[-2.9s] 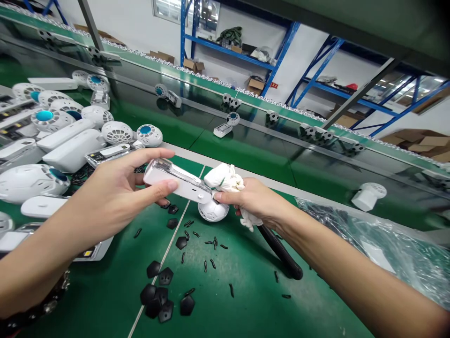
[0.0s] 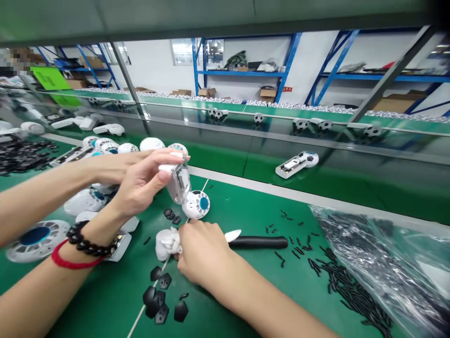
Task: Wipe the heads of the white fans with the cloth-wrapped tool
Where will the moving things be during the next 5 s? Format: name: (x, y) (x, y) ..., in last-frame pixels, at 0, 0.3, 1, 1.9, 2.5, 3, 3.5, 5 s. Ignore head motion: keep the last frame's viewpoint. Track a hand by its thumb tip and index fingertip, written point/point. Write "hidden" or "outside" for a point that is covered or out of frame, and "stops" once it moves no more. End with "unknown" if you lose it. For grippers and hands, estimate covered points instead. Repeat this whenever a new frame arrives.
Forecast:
cloth-wrapped hammer with black handle: (172, 244) (212, 192) (207, 194) (205, 184) (199, 203) (195, 192) (178, 310) (206, 193)
white handheld fan: (186, 191) (177, 193) (175, 204) (175, 203) (174, 203) (176, 201) (199, 200) (212, 213)
black pentagon piece: hidden hidden (192, 208) (177, 212) (176, 211) (177, 211) (199, 208) hidden
left hand: (175, 177)/(184, 163) (179, 190)/(172, 170) (175, 181)/(169, 167) (174, 181)/(168, 168) (172, 178)/(168, 166) (168, 174)/(167, 163) (207, 164)/(204, 159) (223, 179)/(225, 181)
right hand: (183, 256)/(182, 249) (203, 206)/(204, 204) (194, 214)/(195, 209) (189, 199)/(202, 196) (219, 216)/(187, 185) (209, 207)/(185, 169) (195, 330)/(193, 321) (199, 216)/(202, 210)

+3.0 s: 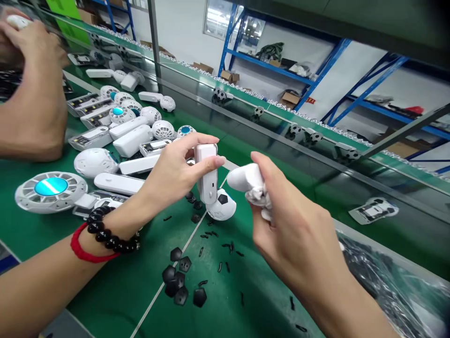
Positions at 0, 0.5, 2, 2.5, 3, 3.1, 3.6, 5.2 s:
cloth-wrapped hammer with black handle: (253, 186) (202, 295) (251, 188) (268, 183) (255, 212) (281, 197) (265, 209) hidden
white handheld fan: (212, 186) (226, 190) (227, 203) (227, 202) (227, 203) (230, 201) (234, 204) (345, 181)
left hand: (226, 158)/(218, 143) (253, 157)/(249, 150) (252, 174)/(252, 177) (252, 175)/(252, 177) (253, 173)/(251, 175) (253, 173)/(249, 174) (243, 175)/(244, 175) (276, 159)/(274, 147)
right hand: (263, 205)/(250, 158) (219, 317)/(218, 309) (239, 210)/(243, 204) (249, 194)/(251, 187) (267, 223)/(246, 186) (275, 214)/(263, 175) (280, 222)/(261, 192) unknown

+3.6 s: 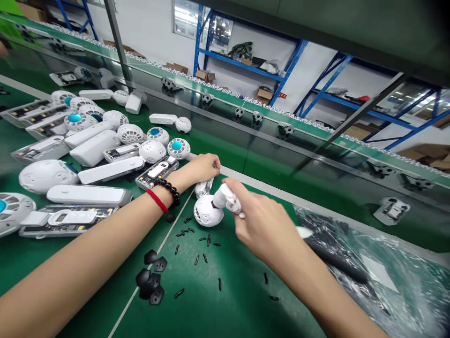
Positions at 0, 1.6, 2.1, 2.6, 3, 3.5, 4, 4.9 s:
cloth-wrapped hammer with black handle: (231, 200) hidden hidden (160, 258) (183, 245) (214, 200) (238, 165) (224, 168)
white handheld fan: (207, 200) (292, 165) stops
white handheld fan: (171, 121) (171, 121) (214, 130) (229, 144) (201, 178) hidden (177, 184) (194, 199)
left hand: (217, 172)/(218, 172) (245, 153)/(244, 143) (205, 134)/(200, 127) (215, 121)/(211, 125) (197, 151)/(193, 155) (209, 180)/(200, 166) (204, 208)/(200, 177) (200, 215)/(207, 183)

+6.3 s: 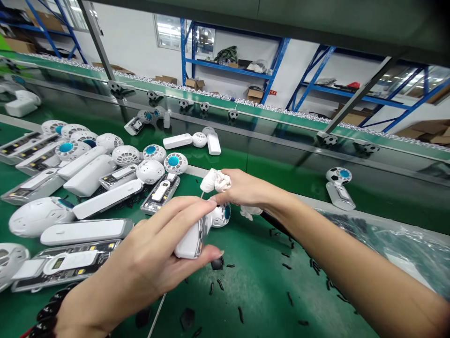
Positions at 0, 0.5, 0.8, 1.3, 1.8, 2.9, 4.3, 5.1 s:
cloth-wrapped hammer with black handle: (219, 183) (221, 188) (219, 187) (231, 180) (225, 185) (225, 193) (243, 195) (231, 193)
white handheld fan: (202, 228) (199, 231) (196, 237) (202, 232) (203, 231) (204, 230) (215, 194) (216, 188)
left hand: (207, 243)/(213, 206) (211, 242)/(214, 206) (217, 256)/(213, 209) (216, 251)/(217, 212) (211, 247)/(217, 210) (211, 242)/(216, 208) (237, 150)/(230, 160) (238, 146)/(232, 158)
right hand: (213, 203)/(213, 191) (216, 208)/(213, 192) (215, 206)/(210, 193) (222, 201)/(221, 188) (217, 203)/(215, 189) (237, 206)/(226, 195) (238, 214)/(239, 207) (222, 213)/(225, 207)

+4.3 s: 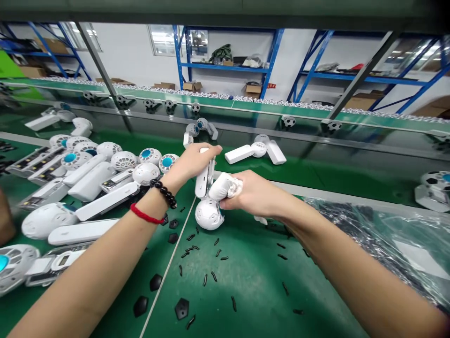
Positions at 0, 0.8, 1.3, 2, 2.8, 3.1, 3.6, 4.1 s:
cloth-wrapped hammer with black handle: (229, 188) (218, 188) (218, 187) (221, 238) (231, 189) (222, 190) (224, 175) (235, 180)
right hand: (225, 207)/(225, 200) (211, 207)/(213, 201) (207, 204)/(209, 195) (242, 239)/(221, 228) (232, 198)/(226, 182) (227, 200)/(219, 182) (226, 191)/(217, 167) (224, 196)/(223, 172)

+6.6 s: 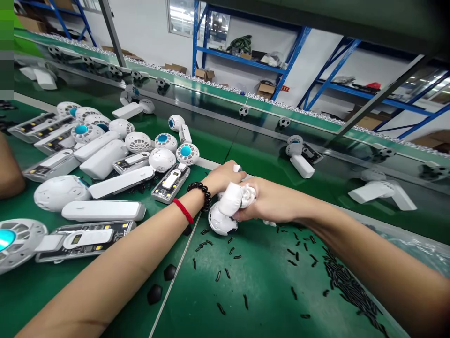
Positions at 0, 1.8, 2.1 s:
right hand: (236, 217)/(241, 216) (228, 216)/(225, 209) (229, 211)/(228, 201)

